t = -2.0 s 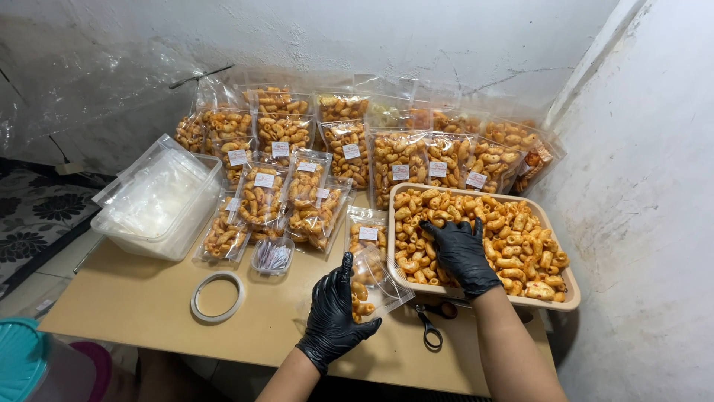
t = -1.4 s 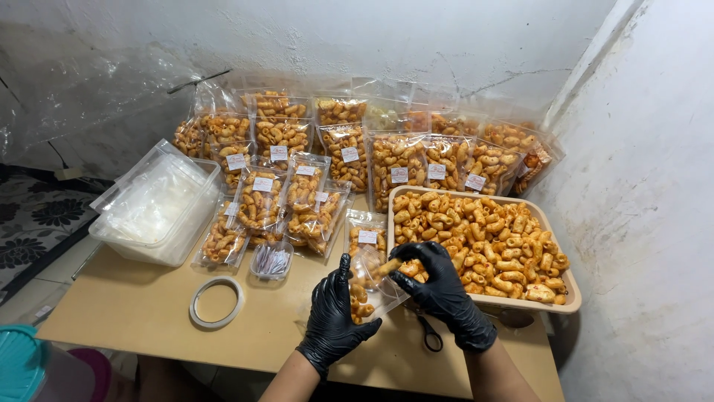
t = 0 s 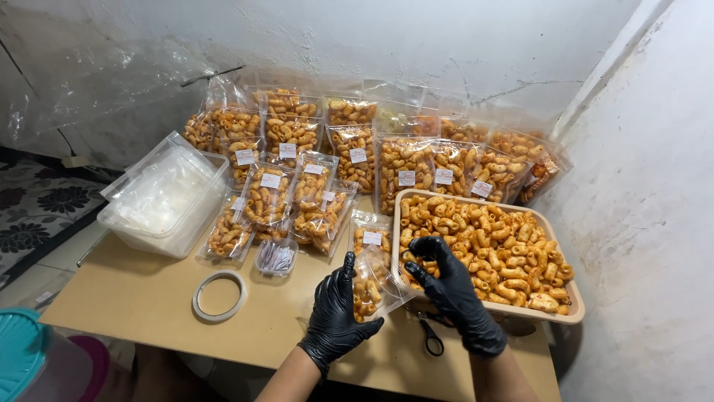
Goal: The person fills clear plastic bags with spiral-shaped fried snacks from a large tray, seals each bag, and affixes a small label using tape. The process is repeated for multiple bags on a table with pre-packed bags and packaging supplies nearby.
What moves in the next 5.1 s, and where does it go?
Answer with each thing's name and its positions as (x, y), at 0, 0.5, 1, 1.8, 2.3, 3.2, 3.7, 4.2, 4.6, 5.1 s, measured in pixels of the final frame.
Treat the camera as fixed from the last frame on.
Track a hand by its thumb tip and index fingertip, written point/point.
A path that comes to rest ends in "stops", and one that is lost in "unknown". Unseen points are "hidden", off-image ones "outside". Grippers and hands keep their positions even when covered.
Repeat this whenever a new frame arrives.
clear unlabeled snack bag: (374, 288) (368, 289) (371, 290) (376, 323) (378, 320) (368, 329) (367, 309) (373, 303) stops
left hand: (383, 321)/(350, 256) (375, 320)/(342, 259) (377, 323)/(343, 259) (381, 327)/(382, 295) (378, 333)/(380, 297) (376, 310)/(382, 298) (367, 325)/(366, 289) (374, 320)/(371, 285) (376, 320)/(373, 284) (374, 315)/(368, 279)
right hand: (409, 265)/(412, 250) (428, 267)/(422, 243) (436, 246)/(443, 230) (386, 278)/(374, 271) (388, 270)/(388, 267) (383, 291)/(382, 290) (454, 241)/(457, 241) (454, 249)/(460, 236) (399, 268)/(389, 263) (436, 266)/(453, 260)

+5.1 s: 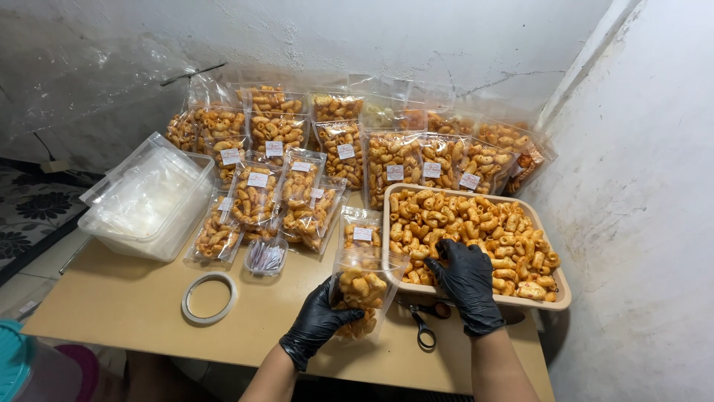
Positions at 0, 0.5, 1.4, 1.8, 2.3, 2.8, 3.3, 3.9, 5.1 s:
clear unlabeled snack bag: (363, 296) (366, 298) (365, 307) (363, 306) (365, 311) (355, 339) (360, 330) (350, 322) (352, 324)
left hand: (365, 312)/(359, 276) (368, 316)/(365, 284) (364, 312)/(362, 279) (362, 311)/(360, 279) (365, 312)/(364, 280) (343, 278)/(362, 288) (367, 323)/(370, 287) (358, 310)/(360, 287) (364, 315)/(369, 288)
right hand: (426, 260)/(442, 253) (400, 259)/(400, 253) (416, 237)/(412, 231) (417, 250)/(425, 240) (386, 268)/(378, 253) (382, 288)/(376, 284) (386, 280)/(366, 272) (417, 238)/(410, 235) (393, 261)/(385, 259)

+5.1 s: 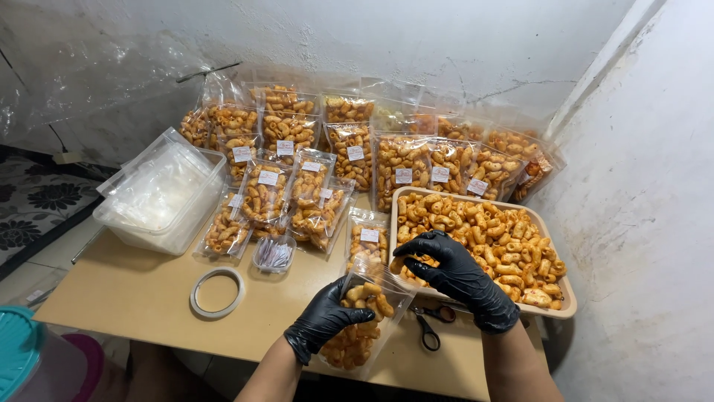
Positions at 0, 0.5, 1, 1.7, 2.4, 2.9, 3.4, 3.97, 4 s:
clear unlabeled snack bag: (359, 322) (361, 320) (363, 335) (365, 340) (356, 335) (358, 322) (368, 322) (371, 329) (371, 327)
left hand: (372, 314)/(377, 287) (373, 309)/(371, 280) (365, 288)/(378, 283) (360, 287)/(374, 288) (359, 279)/(375, 283) (349, 273)/(362, 270) (346, 277)/(350, 274) (329, 280)/(335, 268) (328, 280)/(334, 261)
right hand: (403, 261)/(396, 259) (398, 279)/(391, 271) (396, 286)/(395, 295) (437, 312)/(377, 293) (384, 294)/(386, 294) (376, 273)/(372, 267) (386, 280)/(383, 275) stops

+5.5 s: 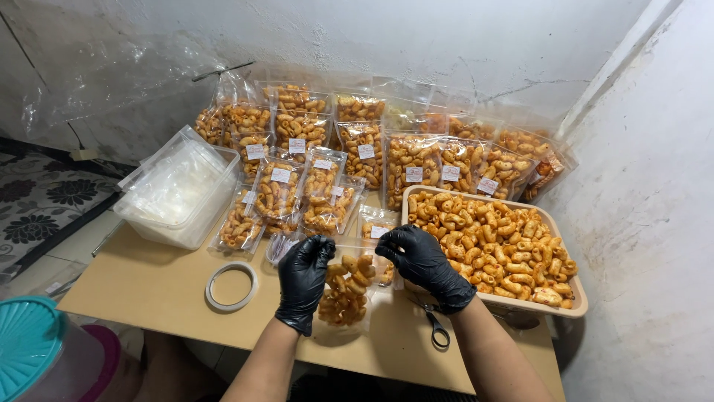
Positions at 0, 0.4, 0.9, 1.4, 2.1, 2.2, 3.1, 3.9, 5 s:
clear unlabeled snack bag: (346, 287) (319, 317) (314, 325) (315, 330) (326, 323) (327, 321) (337, 305) (366, 278) (369, 280)
left hand: (331, 241)/(330, 241) (322, 338)/(305, 294) (315, 342)/(299, 302) (314, 343)/(306, 308) (323, 328)/(319, 303) (325, 326)/(320, 302) (331, 310)/(319, 296) (287, 276)/(284, 267) (260, 230)/(258, 234)
right hand: (378, 249)/(381, 245) (357, 268)/(354, 261) (367, 297)/(363, 289) (377, 283)/(373, 279) (373, 267)/(363, 270) (372, 265)/(364, 268) (373, 276)/(371, 267) (352, 309)/(346, 286) (354, 314)/(354, 292)

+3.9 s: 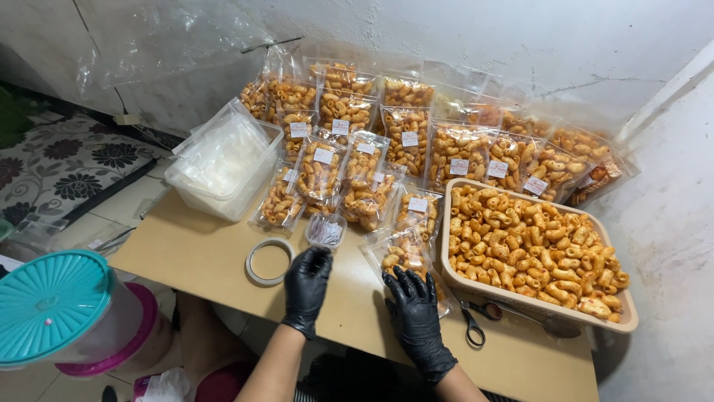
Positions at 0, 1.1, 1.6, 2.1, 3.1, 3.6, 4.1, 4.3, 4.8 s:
small white label: hidden (318, 213) (371, 290) (362, 321) (377, 312) (367, 302) (330, 292) (320, 296) (347, 283)
left hand: (328, 257)/(326, 249) (302, 209)/(300, 213) (366, 277)/(370, 275) (363, 270)/(364, 270) (367, 304)/(370, 291) (352, 351)/(352, 359) (337, 323)/(341, 316) (330, 323)/(326, 328) (298, 294)/(295, 296)
right hand: (390, 297)/(387, 274) (394, 303)/(397, 281) (375, 292)/(367, 277) (369, 286)/(374, 268) (388, 314)/(392, 290) (381, 306)/(382, 281) (359, 277)/(322, 267) (354, 283)/(345, 265) (359, 272)/(341, 261)

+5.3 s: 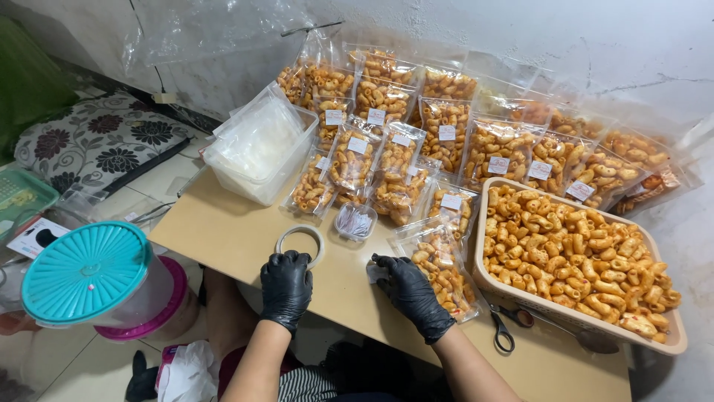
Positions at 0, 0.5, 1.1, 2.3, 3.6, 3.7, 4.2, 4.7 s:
roll of white tape: (300, 246) (306, 249) (384, 314) (403, 317) (406, 320) (406, 320) (410, 321) (409, 303)
left hand: (304, 273)/(307, 263) (305, 272)/(311, 264) (364, 313)/(376, 309) (411, 310)/(420, 319) (410, 310)/(416, 322) (407, 310)/(413, 316) (407, 303)/(417, 323) (421, 325)/(424, 313)
right hand: (375, 281)/(374, 260) (392, 260)/(391, 249) (399, 299)/(386, 282) (425, 318)/(411, 287) (434, 321)/(419, 288) (437, 324)/(420, 288) (437, 320)/(424, 288) (441, 308)/(437, 285)

